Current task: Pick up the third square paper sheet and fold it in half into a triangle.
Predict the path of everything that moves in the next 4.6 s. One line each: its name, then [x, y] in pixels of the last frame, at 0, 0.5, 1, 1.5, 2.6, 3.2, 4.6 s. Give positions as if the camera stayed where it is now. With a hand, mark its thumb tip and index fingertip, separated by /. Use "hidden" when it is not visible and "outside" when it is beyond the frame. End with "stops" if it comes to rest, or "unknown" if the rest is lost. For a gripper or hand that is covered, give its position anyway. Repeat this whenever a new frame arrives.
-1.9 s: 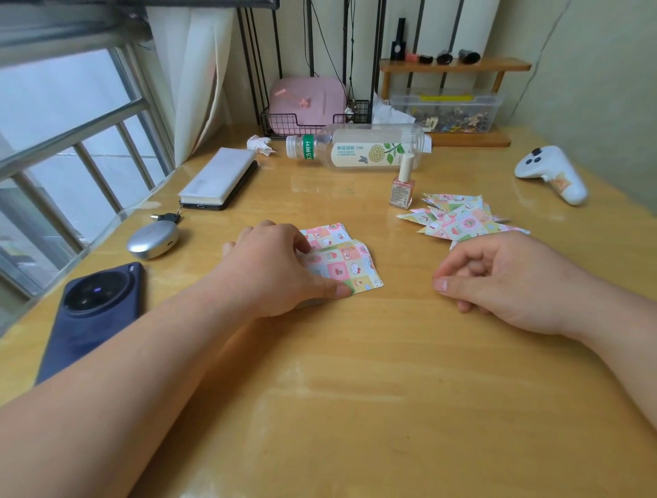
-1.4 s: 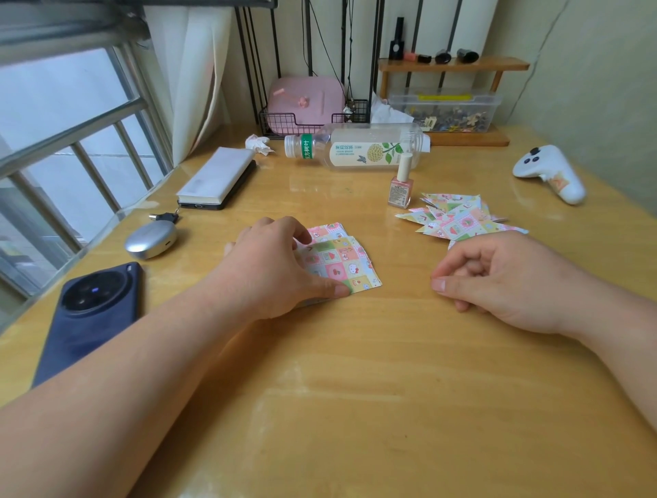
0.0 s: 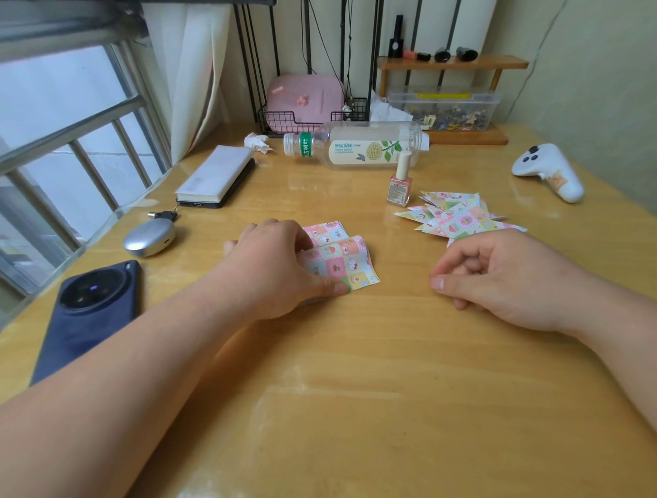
pastel patterned paper sheet with white back: [335, 266] [349, 260] [353, 288] [335, 309] [341, 312] [345, 265] [363, 195]
pastel patterned flat paper sheet: hidden hidden hidden hidden hidden [353, 297] [335, 265]
left hand: [352, 284]/[311, 245] [346, 249]/[334, 269] [386, 319]/[369, 287] [380, 258]/[362, 302] [384, 282]/[368, 301] [343, 268]/[336, 272] [348, 217]/[326, 176]
right hand: [427, 282]/[432, 280] [405, 278]/[403, 262] [396, 282]/[388, 263] [377, 296]/[368, 275] [384, 300]/[377, 279] [386, 295]/[384, 250] [350, 343]/[342, 320]

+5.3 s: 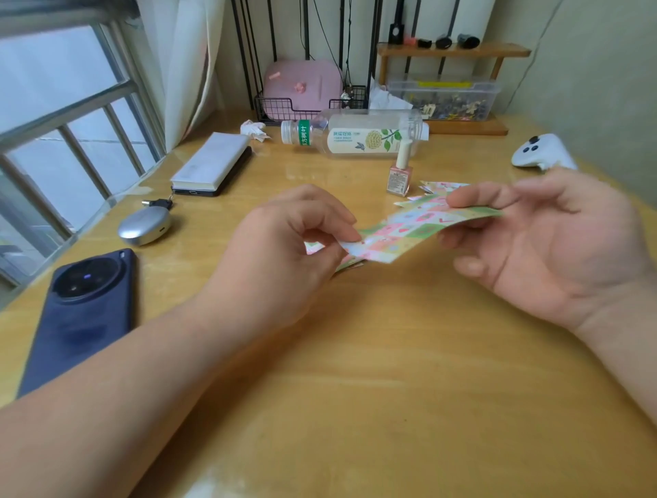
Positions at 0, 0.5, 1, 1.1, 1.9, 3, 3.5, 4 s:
pastel patterned paper sheet with white back: [413, 228] [405, 256] [407, 253] [426, 286] [443, 309] [417, 325] [404, 332] [411, 312]
left hand: [341, 247]/[357, 244] [377, 254]/[362, 206] [386, 242]/[384, 258] [384, 235]/[381, 236] [381, 273]/[371, 279] [389, 346]/[377, 318] [405, 345]/[388, 319] [377, 325]/[384, 311]
right hand: [512, 186]/[454, 207] [432, 249]/[438, 191] [442, 222]/[436, 219] [448, 233]/[439, 224] [429, 274]/[432, 278] [409, 307]/[410, 301] [404, 304]/[396, 297] [403, 285]/[423, 263]

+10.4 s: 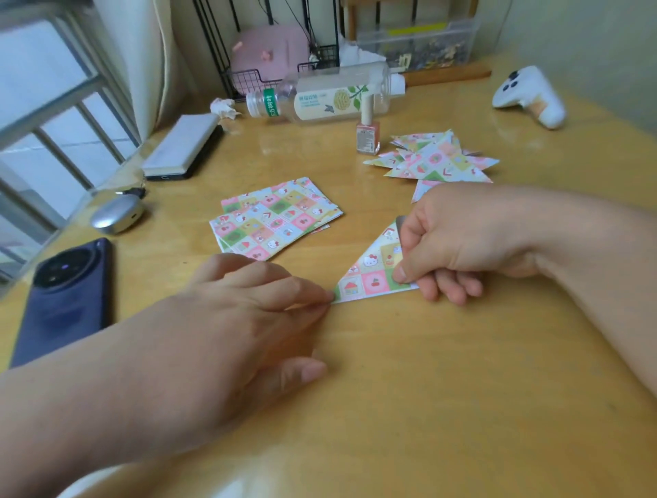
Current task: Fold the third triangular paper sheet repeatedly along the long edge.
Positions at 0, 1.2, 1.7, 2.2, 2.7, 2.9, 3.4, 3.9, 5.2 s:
pastel patterned paper sheet with white back: hidden [385, 261] [384, 252] [393, 261] [404, 265] [404, 275] [392, 271] [384, 274] [421, 238]

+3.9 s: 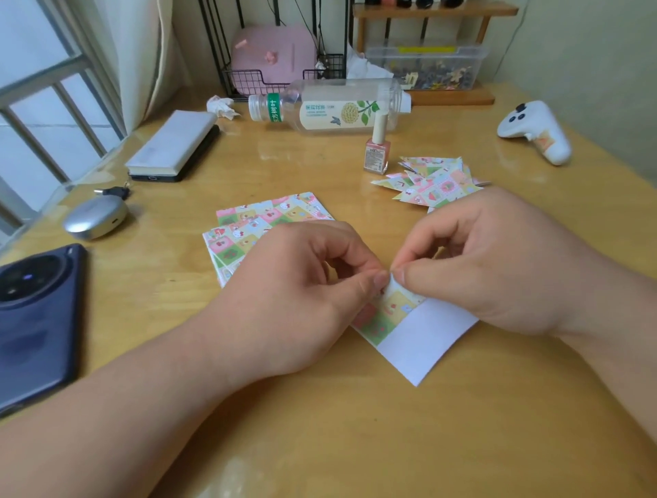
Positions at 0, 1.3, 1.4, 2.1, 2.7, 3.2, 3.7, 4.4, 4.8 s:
pastel patterned paper sheet with white back: [406, 318] [451, 285] [462, 258] [387, 233] [361, 293] [387, 290] [418, 334] [392, 313] [410, 337]
left hand: [382, 273]/[379, 290] [338, 264]/[340, 273] [306, 238]/[317, 249] [336, 216]/[371, 223] [359, 233]/[354, 253] [329, 207]/[340, 230] [371, 277]/[383, 272] [364, 257]/[373, 267] [361, 288]/[355, 293]
right hand: [400, 275]/[398, 287] [437, 269]/[437, 247] [458, 214]/[456, 215] [412, 221]/[412, 242] [376, 277]/[376, 288] [385, 259]/[394, 273] [390, 302]/[410, 282] [391, 243]/[394, 237] [377, 260]/[386, 257]

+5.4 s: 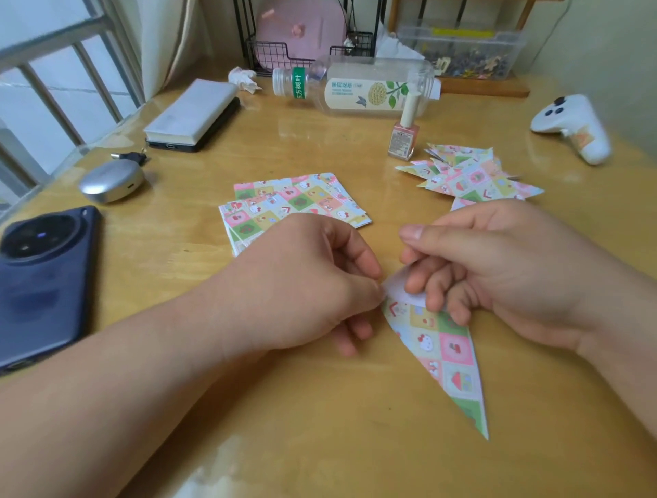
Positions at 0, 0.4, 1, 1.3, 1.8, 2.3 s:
pastel patterned paper sheet with white back: [439, 339] [447, 351] stops
left hand: [373, 292]/[372, 286] [391, 299]/[384, 301] [400, 321]/[396, 302] [402, 307]/[399, 296] [396, 314]/[400, 300] [391, 315]/[388, 315]
right hand: [399, 240]/[404, 268] [400, 296]/[403, 287] [398, 290]/[401, 289] [398, 301]/[397, 281] stops

